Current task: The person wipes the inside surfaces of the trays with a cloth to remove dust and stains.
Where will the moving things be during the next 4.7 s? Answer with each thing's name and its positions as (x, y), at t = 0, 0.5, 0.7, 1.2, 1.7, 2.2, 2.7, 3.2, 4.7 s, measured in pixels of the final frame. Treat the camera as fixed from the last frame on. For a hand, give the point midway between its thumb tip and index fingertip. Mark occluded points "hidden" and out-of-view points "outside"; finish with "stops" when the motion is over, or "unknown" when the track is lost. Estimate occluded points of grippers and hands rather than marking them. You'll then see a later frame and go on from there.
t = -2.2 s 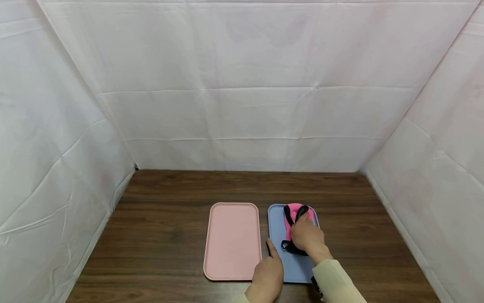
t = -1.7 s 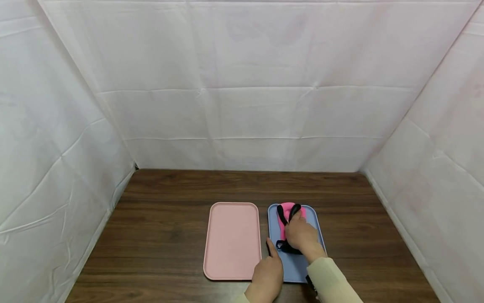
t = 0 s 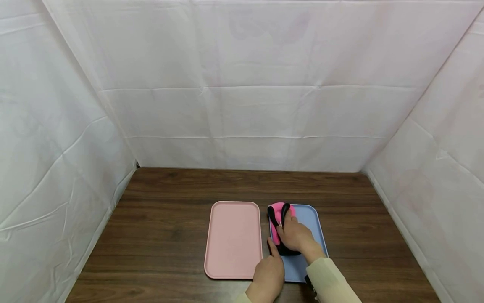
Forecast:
pink cloth with black trim: (281, 226) (280, 227) (280, 227) (280, 231) (280, 234) (280, 237) (281, 241) (282, 243) (291, 248)
right hand: (284, 215) (283, 219) (282, 222) (282, 229) (283, 233) (283, 238) (285, 241) (286, 244) (297, 248)

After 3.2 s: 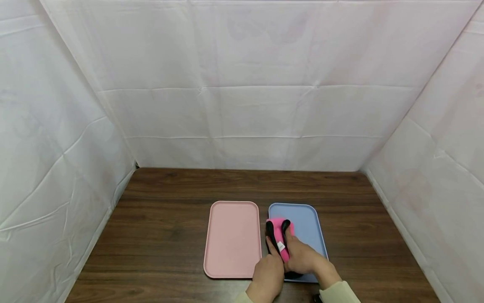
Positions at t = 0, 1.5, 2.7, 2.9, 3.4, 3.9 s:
pink cloth with black trim: (281, 242) (290, 248) (301, 250) (303, 250) stops
right hand: (285, 243) (296, 248) (309, 249) (310, 249) (312, 248) (312, 245)

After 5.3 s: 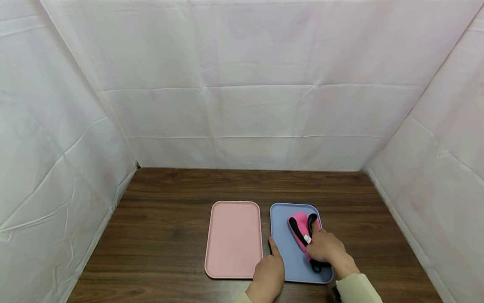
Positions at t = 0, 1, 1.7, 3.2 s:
pink cloth with black trim: (306, 237) (305, 229) (304, 227) (296, 222)
right hand: (312, 231) (311, 223) (310, 223) (298, 217)

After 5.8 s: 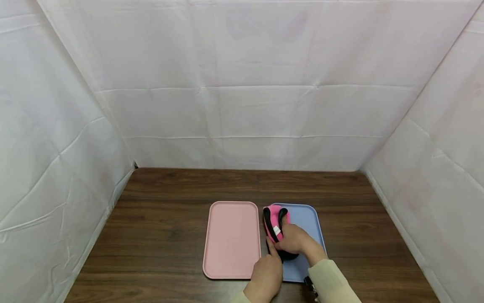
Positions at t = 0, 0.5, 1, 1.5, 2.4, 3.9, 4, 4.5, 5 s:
pink cloth with black trim: (278, 229) (277, 232) (277, 234) (278, 237) (281, 244) (292, 250) (294, 250) (303, 251) (306, 251)
right hand: (280, 227) (281, 230) (281, 233) (283, 235) (286, 243) (299, 249) (300, 249) (308, 250) (311, 250)

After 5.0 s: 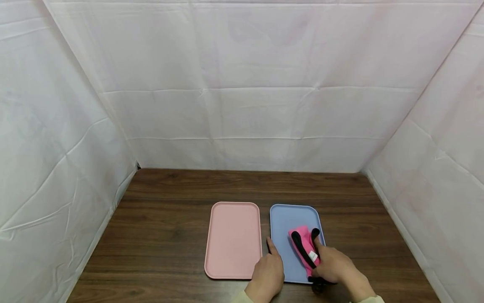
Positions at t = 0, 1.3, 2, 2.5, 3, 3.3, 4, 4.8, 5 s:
pink cloth with black trim: (307, 252) (308, 245) (306, 236) (305, 232) (303, 228) (302, 225) (301, 225) (293, 225) (290, 225)
right hand: (312, 251) (314, 241) (314, 232) (312, 227) (308, 228) (304, 234) (304, 214) (297, 214) (295, 214)

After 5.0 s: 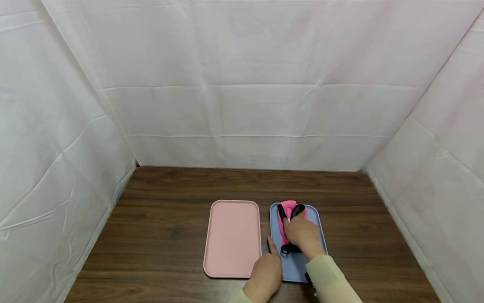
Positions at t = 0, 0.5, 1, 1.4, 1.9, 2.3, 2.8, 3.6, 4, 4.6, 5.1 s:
pink cloth with black trim: (290, 224) (286, 224) (283, 224) (283, 226) (282, 230) (282, 234) (282, 237) (283, 240) (284, 240) (293, 236) (303, 230)
right hand: (295, 213) (290, 212) (288, 213) (286, 216) (285, 221) (285, 225) (284, 228) (286, 229) (289, 230) (298, 228) (306, 222)

